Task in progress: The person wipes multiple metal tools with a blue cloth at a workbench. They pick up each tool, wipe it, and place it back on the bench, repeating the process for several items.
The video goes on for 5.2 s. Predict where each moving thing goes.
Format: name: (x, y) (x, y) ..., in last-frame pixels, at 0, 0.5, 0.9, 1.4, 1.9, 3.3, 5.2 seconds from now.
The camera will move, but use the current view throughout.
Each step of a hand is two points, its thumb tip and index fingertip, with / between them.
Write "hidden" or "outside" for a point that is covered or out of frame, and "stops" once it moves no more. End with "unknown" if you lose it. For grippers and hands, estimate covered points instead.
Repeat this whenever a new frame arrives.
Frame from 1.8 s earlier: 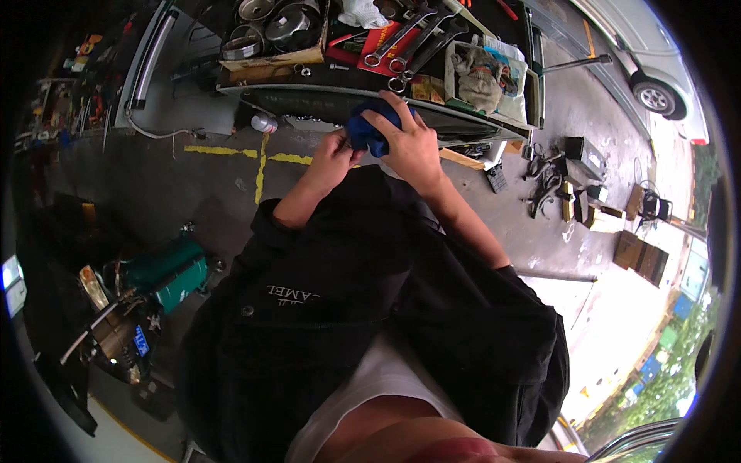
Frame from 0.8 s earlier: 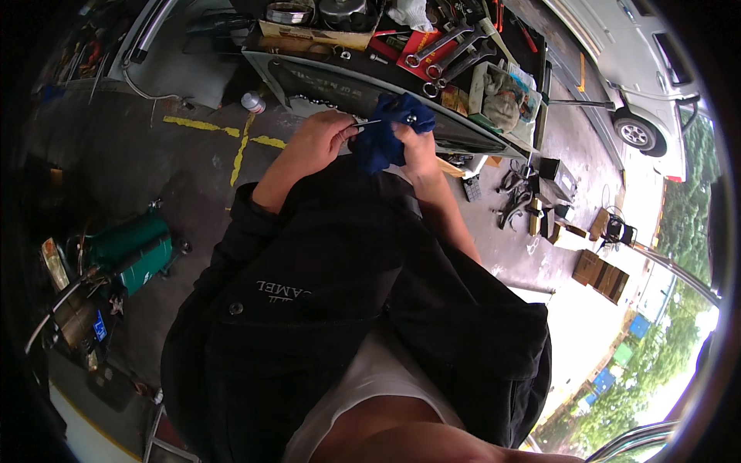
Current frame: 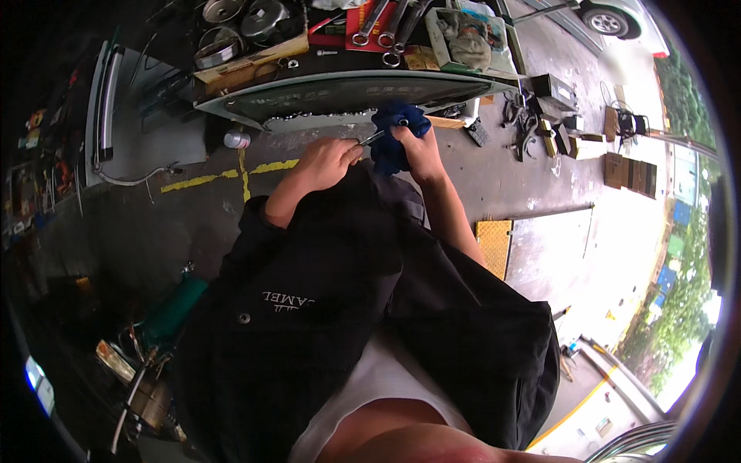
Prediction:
blue cloth: (396, 135) (399, 150) (446, 188) (458, 222) (472, 222) (417, 197) (364, 176)
small combination wrench: (377, 135) (395, 136) (435, 179) (452, 204) (459, 199) (259, 139) hidden
left hand: (360, 148)/(351, 156) (377, 151)/(363, 161) (414, 183)/(411, 193) (433, 197)/(435, 194) (439, 188)/(442, 188) (253, 143)/(250, 138) (281, 119)/(285, 107)
right hand: (393, 127)/(385, 115) (395, 144)/(388, 137) (453, 179)/(444, 166) (465, 213)/(456, 204) (478, 213)/(471, 204) (421, 188)/(416, 179) (359, 172)/(359, 171)

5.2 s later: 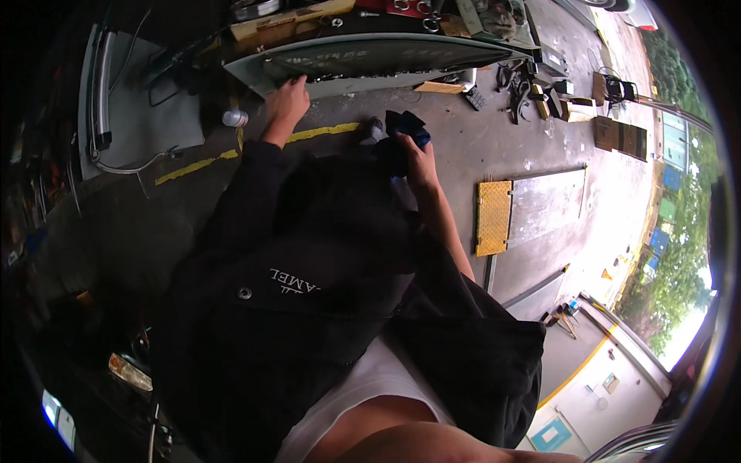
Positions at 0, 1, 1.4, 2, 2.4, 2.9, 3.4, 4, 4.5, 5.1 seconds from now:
blue cloth: (402, 137) (441, 81) (431, 71) (342, 97) (387, 60) (343, 104) (367, 78) (387, 58) (329, 113) (378, 90)
large combination wrench: hidden outside (395, 6) (361, 57) (357, 96) (345, 104) (342, 111) (346, 105) (344, 103) (363, 117)
left hand: (302, 85)/(304, 73) (393, 11)/(377, 1) (375, 43)/(367, 39) (330, 120)/(334, 112) (322, 136)/(334, 132) (308, 155)/(318, 147) (304, 156)/(315, 154) (306, 158)/(317, 156) (302, 150)/(304, 140) (338, 162)/(341, 154)
right hand: (397, 133)/(396, 132) (436, 80)/(430, 76) (427, 74)/(423, 54) (365, 114)/(339, 97) (398, 77)/(383, 48) (366, 123)/(335, 101) (372, 100)/(361, 69) (392, 79)/(389, 48) (351, 132)/(322, 108) (380, 102)/(373, 90)

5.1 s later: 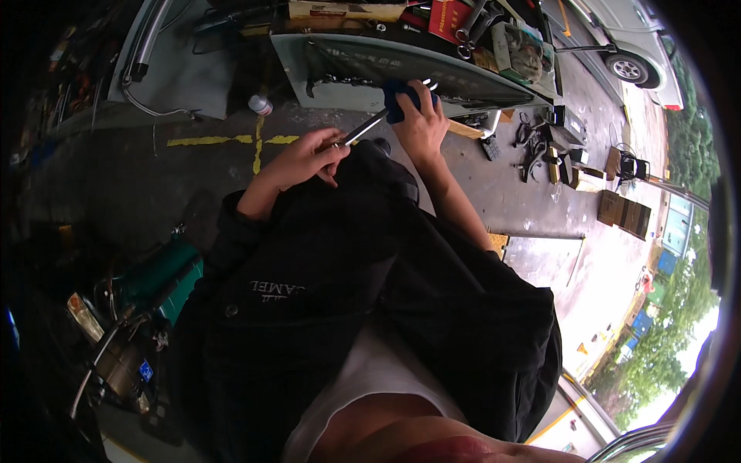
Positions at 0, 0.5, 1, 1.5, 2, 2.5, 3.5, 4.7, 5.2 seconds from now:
blue cloth: (402, 98) (350, 113) (370, 91) (402, 80) (366, 116) (350, 138) (417, 103) (451, 228) (454, 230)
large combination wrench: (382, 115) (370, 95) (367, 105) (371, 111) (371, 116) (375, 117) (384, 137) (446, 224) (453, 221)
left hand: (348, 150)/(352, 146) (343, 140)/(340, 145) (345, 144)/(344, 151) (338, 157)/(335, 164) (341, 159)/(338, 166) (345, 154)/(341, 160) (352, 174)/(348, 181) (419, 261)/(414, 263) (420, 253)/(416, 241)
right hand: (401, 111)/(398, 97) (365, 134)/(336, 115) (373, 119)/(361, 91) (401, 102)/(398, 73) (380, 137)/(362, 111) (357, 163)/(342, 135) (421, 127)/(419, 101) (453, 226)/(447, 208) (460, 220)/(452, 214)

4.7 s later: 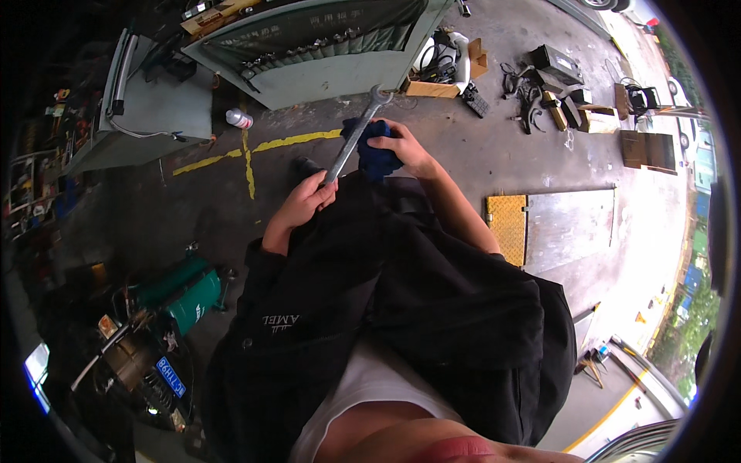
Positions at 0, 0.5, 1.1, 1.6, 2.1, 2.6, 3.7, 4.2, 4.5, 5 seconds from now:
blue cloth: (374, 147) (378, 148) (351, 154) (406, 152) (408, 158) (422, 142) (398, 100) (384, 65) (372, 43) (363, 28)
large combination wrench: (354, 138) (374, 138) (349, 155) (329, 128) (355, 134) (352, 53) (374, 32) hidden hidden hidden
left hand: (334, 184)/(335, 191) (347, 183)/(345, 175) (332, 142)/(333, 136) (267, 132)/(276, 135) (301, 125)/(306, 125) (323, 41)/(324, 41) (374, 36)/(373, 30) outside outside outside
right hand: (370, 141)/(364, 128) (377, 133)/(370, 132) (348, 164)/(348, 150) (408, 129)/(400, 132) (408, 139)/(405, 142) (427, 132)/(427, 127) (402, 94)/(406, 92) (387, 65)/(389, 62) (374, 43)/(375, 39) (365, 34)/(359, 23)

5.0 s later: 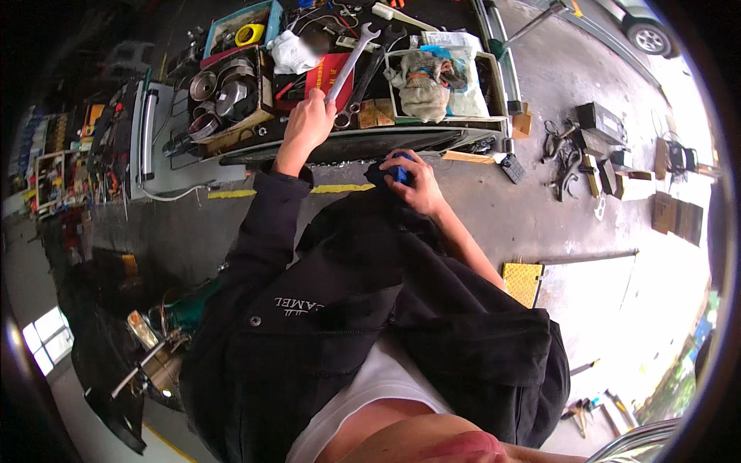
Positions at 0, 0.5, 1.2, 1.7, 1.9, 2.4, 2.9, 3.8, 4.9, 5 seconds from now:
blue cloth: (388, 172) (345, 143) (303, 159) (278, 213) (297, 168) (274, 204) (268, 212) (294, 198) (273, 209) (273, 213)
large combination wrench: (350, 67) (325, 110) (301, 175) (296, 180) (291, 191) (292, 181) (290, 180) (305, 188) (290, 180) (293, 182)
left hand: (335, 101)/(319, 103) (310, 156)/(314, 166) (285, 211)/(299, 208) (273, 221)/(284, 224) (271, 225)/(286, 223) (269, 221)/(281, 224) (268, 217)/(278, 217) (277, 219)/(277, 212) (275, 226)/(283, 225) (276, 230)/(283, 230)
right hand: (389, 182)/(384, 165) (362, 168)/(357, 100) (324, 168)/(298, 155) (295, 227)/(268, 215) (317, 181)/(289, 167) (301, 215)/(269, 205) (284, 226)/(258, 215) (302, 203)/(286, 193) (298, 221)/(266, 217) (300, 221)/(265, 220)

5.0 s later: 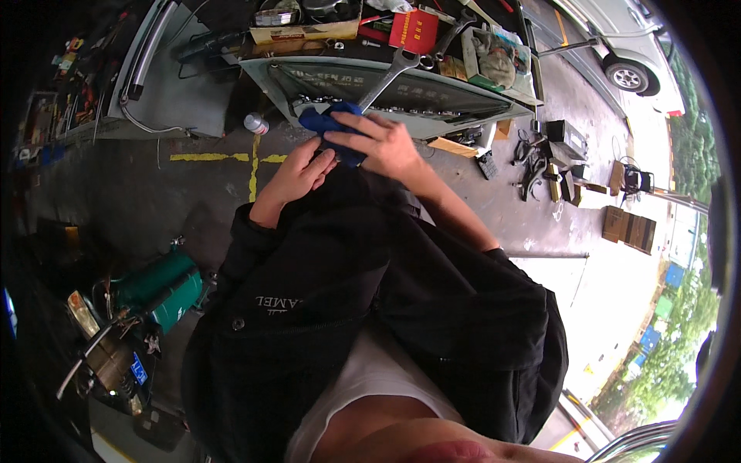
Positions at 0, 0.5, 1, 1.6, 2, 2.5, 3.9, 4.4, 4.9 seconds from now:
blue cloth: (335, 130) (353, 137) (427, 115) (497, 180) (465, 225) (488, 204) (466, 189) (447, 169) (437, 165)
large combination wrench: (365, 103) (378, 120) (400, 142) (456, 194) (480, 206) (484, 208) hidden hidden hidden
large dark combination wrench: (447, 38) (447, 38) (447, 38) (447, 38) (447, 38) (447, 38) (447, 38) (447, 38) (433, 32)
left hand: (332, 151)/(334, 155) (345, 159)/(348, 163) (370, 174)/(370, 178) (416, 225)/(411, 228) (447, 234)/(441, 234) (500, 224)/(508, 214) (467, 89)/(468, 80) (419, 64)/(405, 52) (398, 41)/(392, 31)
right hand: (359, 148)/(331, 132) (370, 162)/(350, 140) (421, 146)/(419, 116) (492, 185)/(501, 168) (479, 208)/(470, 201) (475, 214)/(476, 203) (462, 193)/(472, 184) (445, 174)/(452, 162) (434, 170)/(440, 158)

